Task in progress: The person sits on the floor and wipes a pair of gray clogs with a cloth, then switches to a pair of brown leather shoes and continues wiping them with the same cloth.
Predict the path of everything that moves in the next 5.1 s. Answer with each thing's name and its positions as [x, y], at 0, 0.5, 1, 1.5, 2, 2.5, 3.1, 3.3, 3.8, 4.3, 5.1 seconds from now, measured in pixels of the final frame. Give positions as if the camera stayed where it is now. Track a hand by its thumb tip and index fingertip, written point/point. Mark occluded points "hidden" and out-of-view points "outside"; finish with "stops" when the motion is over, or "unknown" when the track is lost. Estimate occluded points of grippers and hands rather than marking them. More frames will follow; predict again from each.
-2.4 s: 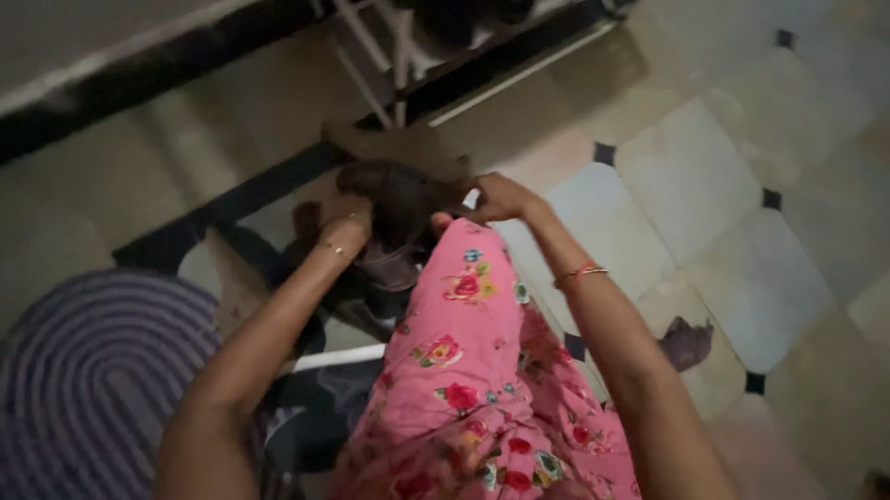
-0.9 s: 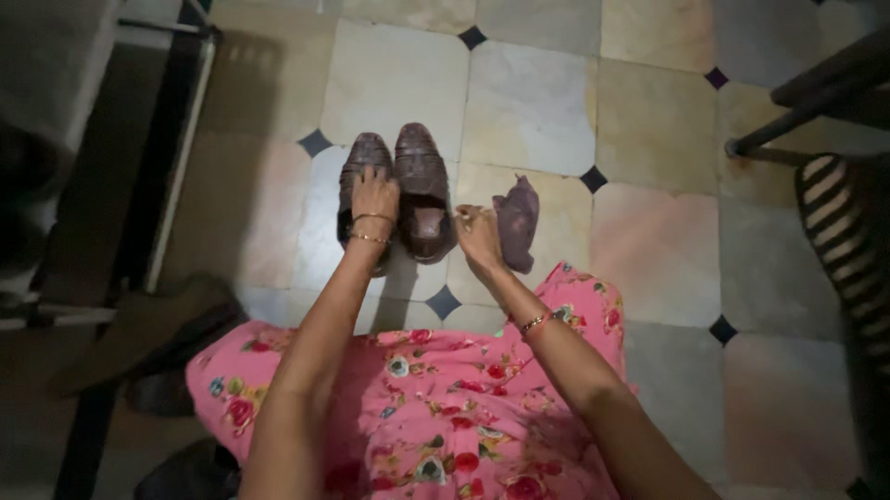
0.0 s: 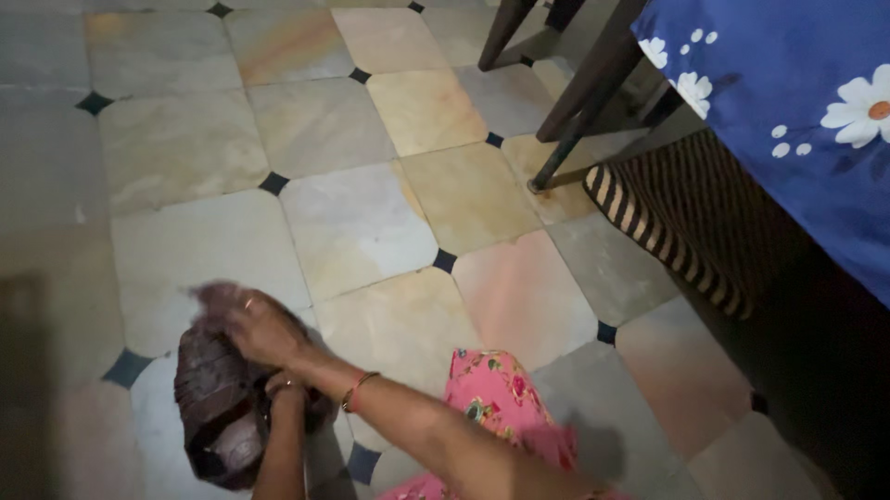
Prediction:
brown leather shoe (right foot): [295, 368] [293, 353] [298, 371] [292, 362] [286, 373] [286, 359] [280, 361] [282, 359] [268, 356] stops
purple-gray cloth: [222, 303] [259, 327] [243, 330] [263, 354] [230, 330] [251, 346] [274, 354] [280, 353] [253, 299] [297, 341] [271, 308]
left hand: [309, 355]/[299, 343] [327, 384]/[319, 363] [324, 365]/[310, 341] [321, 363]/[306, 340] [302, 365]/[284, 344] [307, 373]/[294, 345] [309, 367]/[285, 358] [310, 364]/[286, 352] [295, 344]/[274, 318] [291, 346]/[274, 317] [301, 366]/[283, 395]
right hand: [234, 330]/[207, 308] [274, 372]/[266, 345] [256, 345]/[234, 319] [301, 371]/[273, 356] [242, 348]/[209, 326] [270, 369]/[247, 345] [275, 374]/[259, 347] [284, 374]/[261, 349] [256, 312]/[236, 281] [293, 355]/[286, 330] [270, 312]/[269, 296]

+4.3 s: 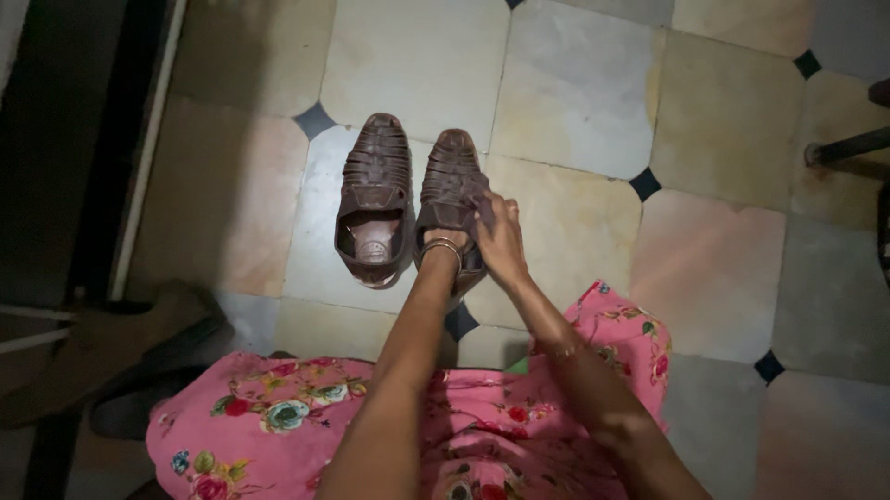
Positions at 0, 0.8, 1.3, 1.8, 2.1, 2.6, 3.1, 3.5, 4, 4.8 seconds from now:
purple-gray cloth: [480, 200] [474, 153] [471, 173] [432, 112] [434, 139] [424, 155] [419, 139] [416, 179] [447, 140] [478, 192]
left hand: [475, 203]/[472, 166] [468, 222]/[439, 237] [465, 220]/[454, 219] [469, 210]/[456, 189] [471, 208]/[458, 183] [471, 206]/[459, 176] [473, 202]/[459, 175] [474, 199]/[462, 174] [475, 197]/[464, 175] [471, 182]/[480, 171]
right hand: [479, 216]/[486, 188] [477, 161]/[483, 143] [474, 192]/[477, 164] [438, 129]/[433, 90] [439, 181]/[420, 160] [421, 188]/[409, 165] [420, 177]/[403, 153] [427, 208]/[408, 192] [446, 149]/[446, 135] [483, 197]/[489, 179]

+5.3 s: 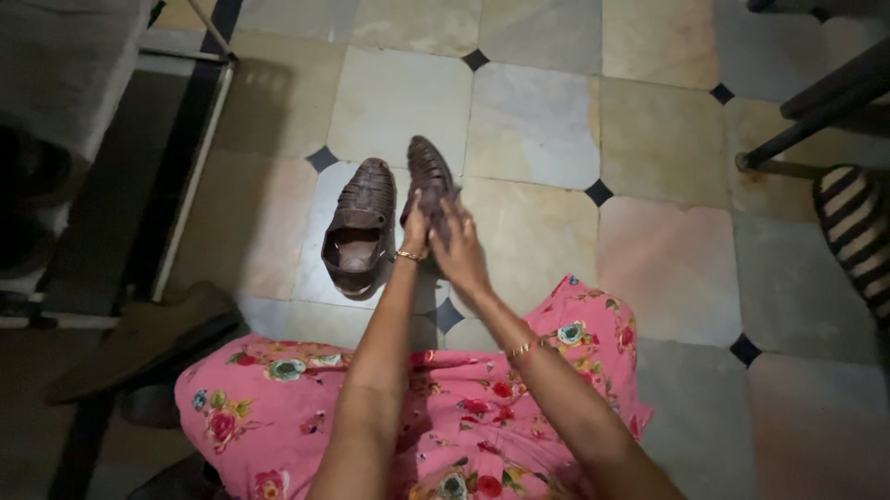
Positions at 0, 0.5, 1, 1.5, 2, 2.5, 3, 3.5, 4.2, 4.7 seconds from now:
brown leather shoe (right foot): [431, 192] [433, 188] [427, 179] [442, 168] [446, 169] [444, 163] [452, 166] [444, 178] [463, 195] [440, 178]
purple-gray cloth: [441, 204] [446, 164] [443, 188] [454, 146] [460, 156] [462, 150] [463, 138] [512, 171] [439, 173] [427, 165]
left hand: [417, 192]/[441, 196] [432, 193]/[445, 187] [416, 181]/[434, 181] [435, 187]/[455, 178] [444, 173]/[461, 171] [441, 170]/[461, 166] [422, 165]/[450, 155] [457, 192]/[448, 203] [468, 208]/[458, 196] [460, 212]/[462, 209]
right hand: [433, 235]/[448, 201] [442, 178]/[443, 141] [436, 215]/[438, 187] [448, 162]/[455, 127] [454, 188]/[457, 158] [458, 168]/[465, 133] [459, 177]/[448, 149] [514, 169]/[540, 149] [446, 197]/[423, 173] [448, 202]/[441, 169]

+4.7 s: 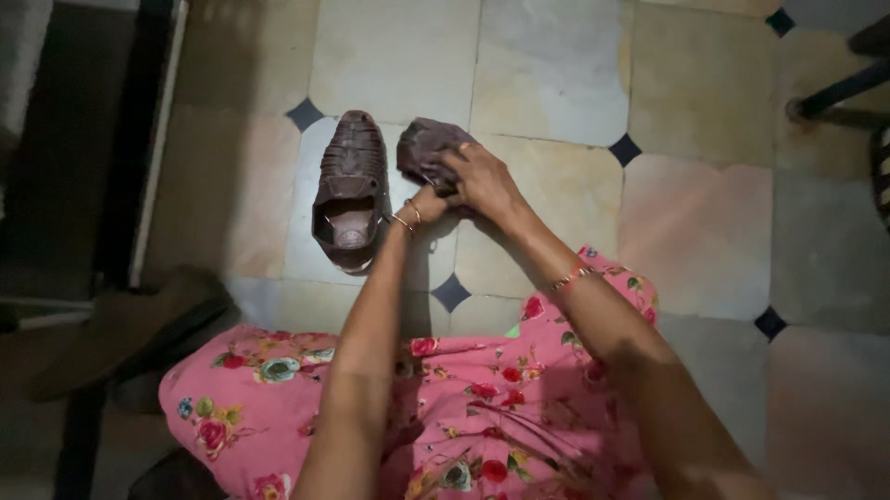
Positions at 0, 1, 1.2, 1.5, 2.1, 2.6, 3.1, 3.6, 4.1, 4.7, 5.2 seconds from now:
brown leather shoe (right foot): [442, 160] [478, 187] [474, 186] [474, 185] [473, 188] [471, 187] [468, 167] [465, 188] [472, 201] [484, 201] [481, 201]
purple-gray cloth: [430, 154] [468, 108] [470, 113] [478, 145] [486, 117] [472, 113] [464, 182] [475, 113] [476, 147] [462, 112] [490, 156]
left hand: [465, 199]/[467, 193] [470, 135]/[463, 130] [465, 136]/[459, 123] [467, 133]/[463, 116] [468, 126]/[472, 116] [462, 134]/[457, 118] [441, 143]/[437, 130] [474, 129]/[469, 132] [463, 140]/[464, 131] [476, 148]/[471, 140] [478, 142]/[475, 130]
right hand: [453, 196]/[446, 158] [482, 119]/[475, 90] [473, 136]/[468, 105] [469, 199]/[483, 163] [475, 144]/[465, 111] [468, 145]/[468, 121] [455, 233]/[452, 199] [479, 113]/[485, 87] [474, 186]/[470, 155] [473, 130]/[467, 96] [496, 206]/[493, 174]

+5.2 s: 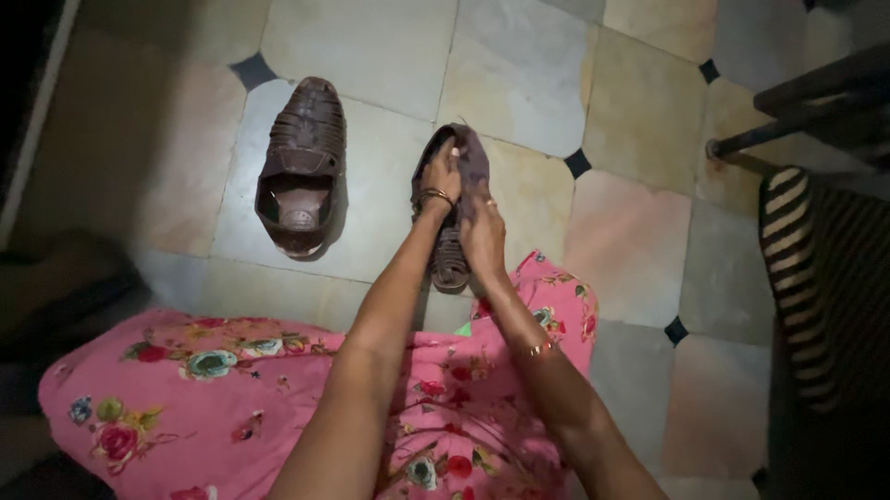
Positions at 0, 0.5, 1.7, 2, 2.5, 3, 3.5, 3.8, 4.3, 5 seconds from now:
brown leather shoe (right foot): [448, 208] [439, 198] [439, 197] [439, 198] [439, 196] [435, 193] [437, 195] stops
purple-gray cloth: [473, 167] [459, 197] [460, 131] [434, 100] [456, 137] [418, 106] [453, 126] [457, 111] [418, 102] [435, 96]
left hand: [455, 148]/[451, 135] [443, 136]/[437, 124] [441, 149]/[438, 128] [434, 145]/[435, 134] [429, 164]/[433, 136] [431, 140]/[433, 138] [433, 148]/[430, 135] [437, 139]/[436, 122] [434, 143]/[434, 132] [438, 148]/[434, 129]
right hand: [470, 218]/[473, 185] [464, 247]/[461, 211] [457, 166]/[459, 133] [452, 116]/[446, 85] [463, 180]/[451, 145] [432, 89]/[434, 87] [448, 155]/[452, 129] [445, 137]/[455, 112] [428, 89]/[430, 89] [447, 111]/[446, 92]

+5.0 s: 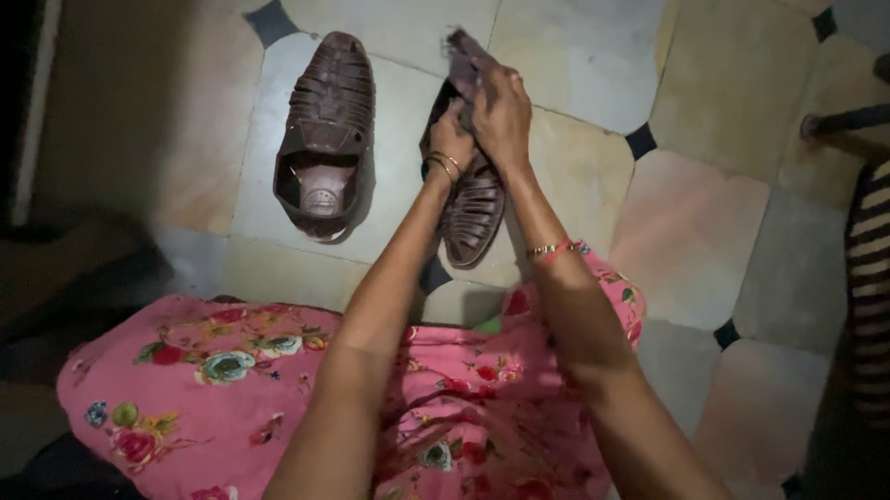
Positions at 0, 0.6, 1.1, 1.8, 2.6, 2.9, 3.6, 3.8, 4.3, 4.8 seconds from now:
brown leather shoe (right foot): [469, 174] [464, 154] [477, 120] [453, 126] [457, 131] [456, 129] [466, 133] stops
purple-gray cloth: [467, 64] [487, 74] [566, 106] [504, 144] [487, 79] [494, 116] [498, 99] [498, 97] [495, 172] [496, 133]
left hand: [467, 120]/[464, 98] [444, 54]/[470, 67] [513, 109]/[508, 110] [464, 145]/[442, 132] [467, 127]/[480, 118] [465, 119]/[487, 114] [451, 106]/[486, 103] [481, 121]/[496, 112] [476, 116]/[495, 126] [471, 118]/[494, 112]
right hand: [480, 81]/[481, 59] [508, 47]/[505, 43] [599, 101]/[589, 93] [507, 164]/[516, 145] [499, 96]/[506, 61] [482, 153]/[500, 125] [506, 105]/[518, 78] [502, 103]/[514, 73] [474, 206]/[489, 188] [501, 129]/[514, 97]

